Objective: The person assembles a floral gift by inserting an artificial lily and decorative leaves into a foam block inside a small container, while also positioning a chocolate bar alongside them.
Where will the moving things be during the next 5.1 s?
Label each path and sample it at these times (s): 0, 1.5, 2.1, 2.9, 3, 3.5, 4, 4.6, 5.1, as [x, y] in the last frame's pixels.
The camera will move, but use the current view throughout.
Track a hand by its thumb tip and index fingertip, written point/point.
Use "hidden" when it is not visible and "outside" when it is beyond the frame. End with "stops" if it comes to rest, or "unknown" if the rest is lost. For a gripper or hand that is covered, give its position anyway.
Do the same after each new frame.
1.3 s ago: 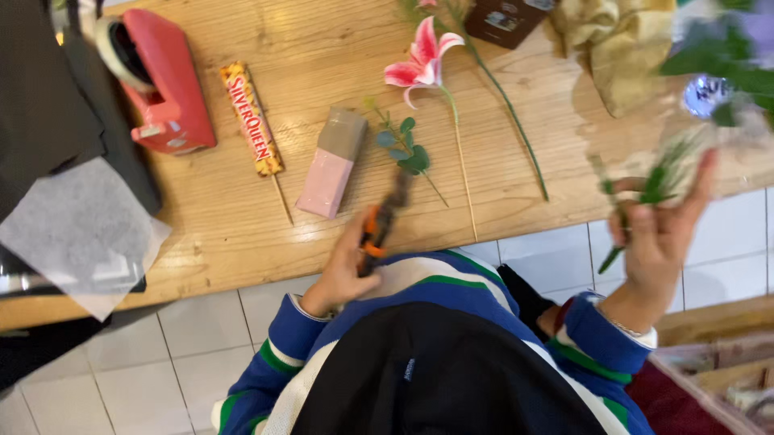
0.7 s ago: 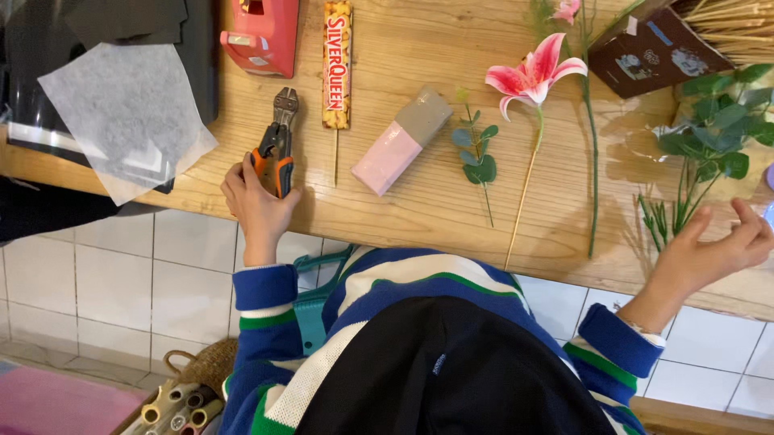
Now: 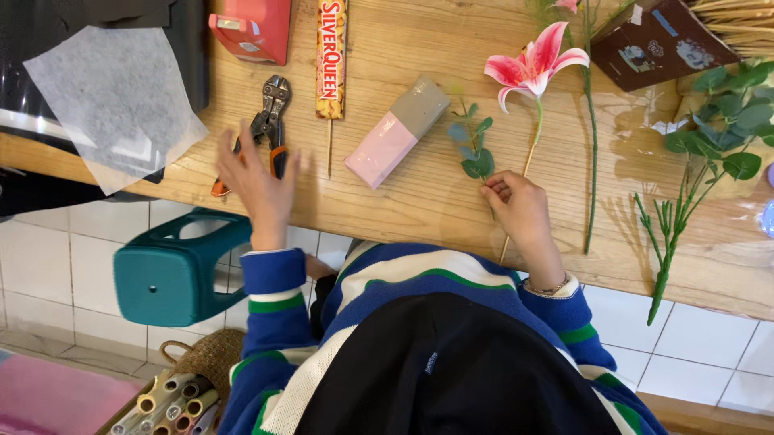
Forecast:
orange and black cutters: [266, 130] [263, 133] [263, 133] [262, 135] [254, 144] [346, 158] [336, 160] [318, 143] [253, 134]
pink artificial lily: [536, 75] [476, 7] [485, 5] [485, 2] [490, 8] [486, 15] [467, 30] [506, 23] [580, 25]
pink and brown wrapped foam block: [397, 132] [410, 161] [402, 165] stops
small eucalyptus sprig: [473, 143] [449, 153] stops
left hand: [297, 154]/[244, 121] [400, 174]/[385, 146] [325, 152]/[285, 129] [276, 178]/[237, 156] [279, 192]/[242, 163] [328, 221]/[309, 168] [318, 219]/[301, 168] [311, 198]/[287, 147] [282, 173]/[227, 143]
right hand: [483, 191]/[486, 185] [440, 46]/[452, 39] [439, 57]/[453, 52] [437, 57]/[452, 53] [438, 58]/[452, 55] [418, 48]/[432, 46] [400, 58]/[415, 55] [431, 31]/[442, 31] [493, 62]/[508, 60]

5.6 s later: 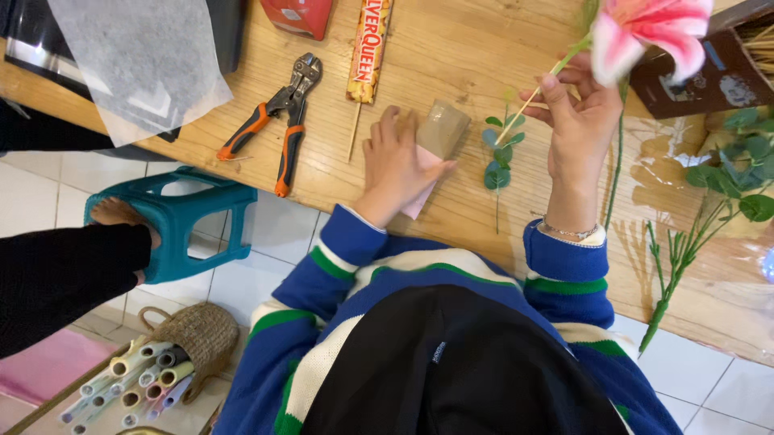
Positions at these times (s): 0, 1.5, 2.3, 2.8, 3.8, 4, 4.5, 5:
pink artificial lily: [641, 34] [627, 79] [580, 80] [540, 94] [591, 66] [580, 60] [570, 65] [552, 60]
pink and brown wrapped foam block: [433, 151] [469, 174] [471, 183] [468, 180] [474, 191] [472, 189] [471, 187] [465, 182]
left hand: [454, 167]/[414, 114] [485, 206]/[451, 140] [487, 218]/[452, 145] [487, 219]/[451, 146] [487, 228]/[462, 161] [487, 225]/[460, 159] [485, 223]/[456, 156] [483, 217]/[451, 151]
right hand: [545, 73]/[568, 61] [532, 77]/[549, 72] [549, 106]/[529, 96] [493, 118]/[496, 104] [514, 107]/[533, 107] [508, 105]/[521, 103] [505, 106]/[506, 102] [508, 110]/[506, 90]

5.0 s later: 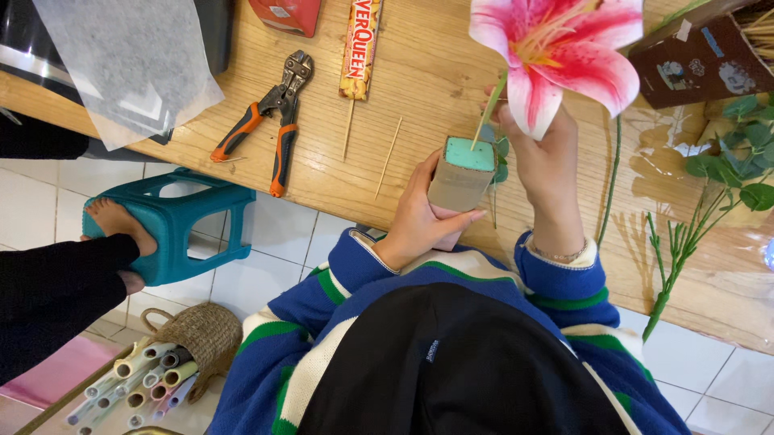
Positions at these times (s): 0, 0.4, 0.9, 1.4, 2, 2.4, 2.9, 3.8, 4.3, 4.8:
pink artificial lily: [547, 54] [530, 44] [579, 65] [654, 64] [637, 64] [573, 72] [556, 80] [568, 70] [548, 60] [546, 55]
pink and brown wrapped foam block: [461, 180] [457, 173] [463, 181] [467, 186] [464, 186] [462, 186] [459, 184] [458, 173] [450, 193] [450, 191]
left hand: [480, 215]/[446, 148] [476, 211]/[437, 137] [479, 219]/[448, 150] [479, 225]/[453, 156] [478, 224]/[450, 155] [478, 221]/[447, 155] [479, 220]/[441, 151] [473, 221]/[440, 142] [359, 116]/[352, 115] [373, 105]/[371, 98]
right hand: [502, 106]/[501, 85] [490, 177]/[494, 113] [495, 104]/[500, 112] [541, 86]/[556, 74] [529, 93]/[547, 84] [509, 107]/[515, 105] [488, 121]/[509, 106] [449, 177]/[482, 112] [449, 181]/[476, 118] [449, 180]/[475, 120]

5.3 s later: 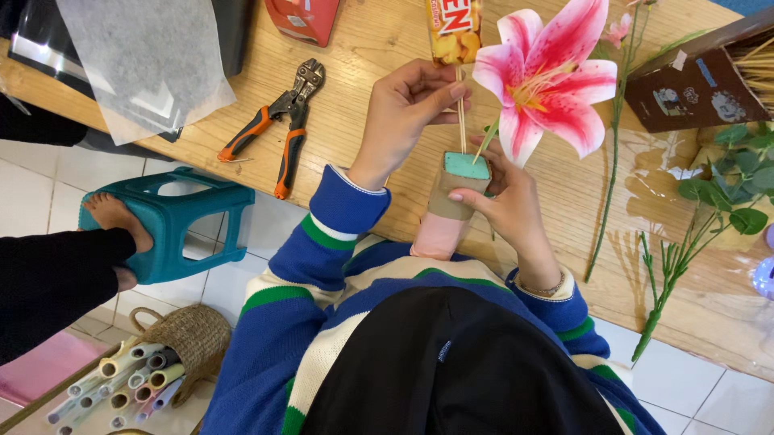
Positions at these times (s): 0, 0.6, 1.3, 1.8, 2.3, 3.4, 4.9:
pink artificial lily: [542, 85] [540, 97] [537, 104] [536, 107] [538, 113] [542, 127] [531, 117]
pink and brown wrapped foam block: [452, 203] [450, 205] [450, 205] [449, 209] [450, 214] stops
SilverQueen chocolate bar on a skewer: [455, 24] [468, 39] [469, 47] [465, 50] [476, 63] [474, 85] [468, 90]
left hand: [460, 90]/[456, 81] [464, 108]/[459, 97] [463, 119]/[459, 108] [459, 131]/[454, 121] [463, 153]/[455, 146] [468, 167]/[460, 157] [462, 177]/[443, 172]
right hand: [449, 193]/[468, 142] [449, 201]/[470, 154] [448, 204]/[471, 156] [441, 209]/[466, 156] [439, 212]/[466, 162] [439, 218]/[469, 166] [440, 212]/[474, 165]

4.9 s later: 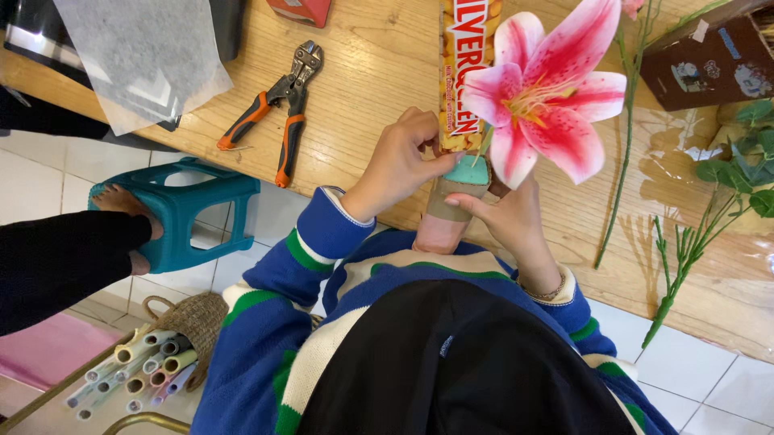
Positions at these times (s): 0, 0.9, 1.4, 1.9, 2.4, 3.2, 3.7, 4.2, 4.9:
pink artificial lily: [537, 97] [549, 93] [549, 115] [552, 133] [554, 128] [616, 84] [593, 110] [553, 122] [528, 122]
SilverQueen chocolate bar on a skewer: [467, 66] [473, 56] [470, 63] [469, 77] [466, 77] [477, 92] [467, 90] [460, 86] [448, 75]
left hand: [463, 161]/[443, 157] [456, 181]/[453, 148] [462, 198]/[452, 153] [459, 204]/[452, 162] [458, 207]/[452, 163] [462, 213]/[453, 169] [460, 213]/[450, 169] [458, 208]/[449, 168] [453, 205]/[446, 170]
right hand: [441, 199]/[477, 148] [475, 197]/[479, 146] [487, 159]/[496, 133] [486, 145]/[501, 128] [490, 135]/[506, 134] [527, 115]/[539, 114] [503, 128]/[526, 116] [484, 144]/[500, 131] [482, 137]/[489, 126]

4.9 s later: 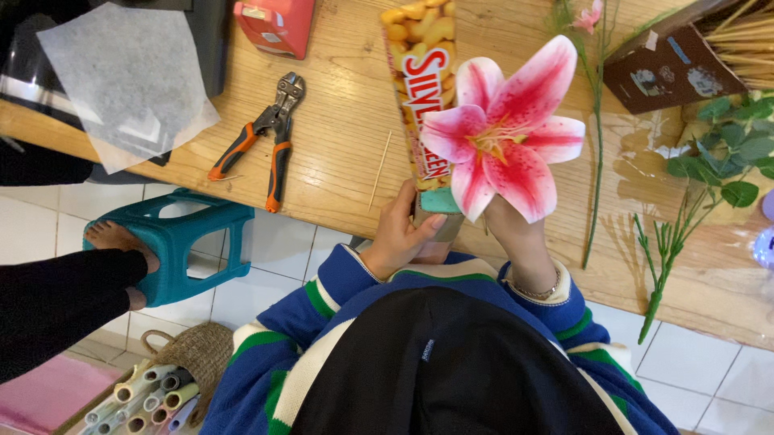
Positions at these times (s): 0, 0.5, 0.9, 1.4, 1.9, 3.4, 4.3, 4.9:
pink artificial lily: [501, 135] [478, 109] [439, 81] [464, 47] [468, 54] stops
pink and brown wrapped foam block: [438, 220] [432, 215] [426, 206] [439, 201] [444, 195] [432, 220] stops
SilverQueen chocolate bar on a skewer: [423, 97] [397, 86] [368, 71] [417, 63] stops
small eucalyptus sprig: [482, 172] [482, 172] [488, 162] [535, 127] [564, 124] [469, 161] [466, 144] [486, 134]
left hand: [439, 217]/[430, 184] [433, 204]/[424, 177] [423, 187]/[411, 155] [436, 155]/[432, 146] [454, 147]/[432, 144] [465, 142]/[470, 137] [468, 157]/[463, 145] [483, 186]/[474, 161]
right hand: [459, 152]/[465, 141] [492, 145]/[495, 135] [483, 215]/[491, 204] [510, 178]/[520, 165] [524, 178]/[535, 171] [471, 212]/[482, 209] [473, 205]/[479, 202] [474, 205]/[482, 200]

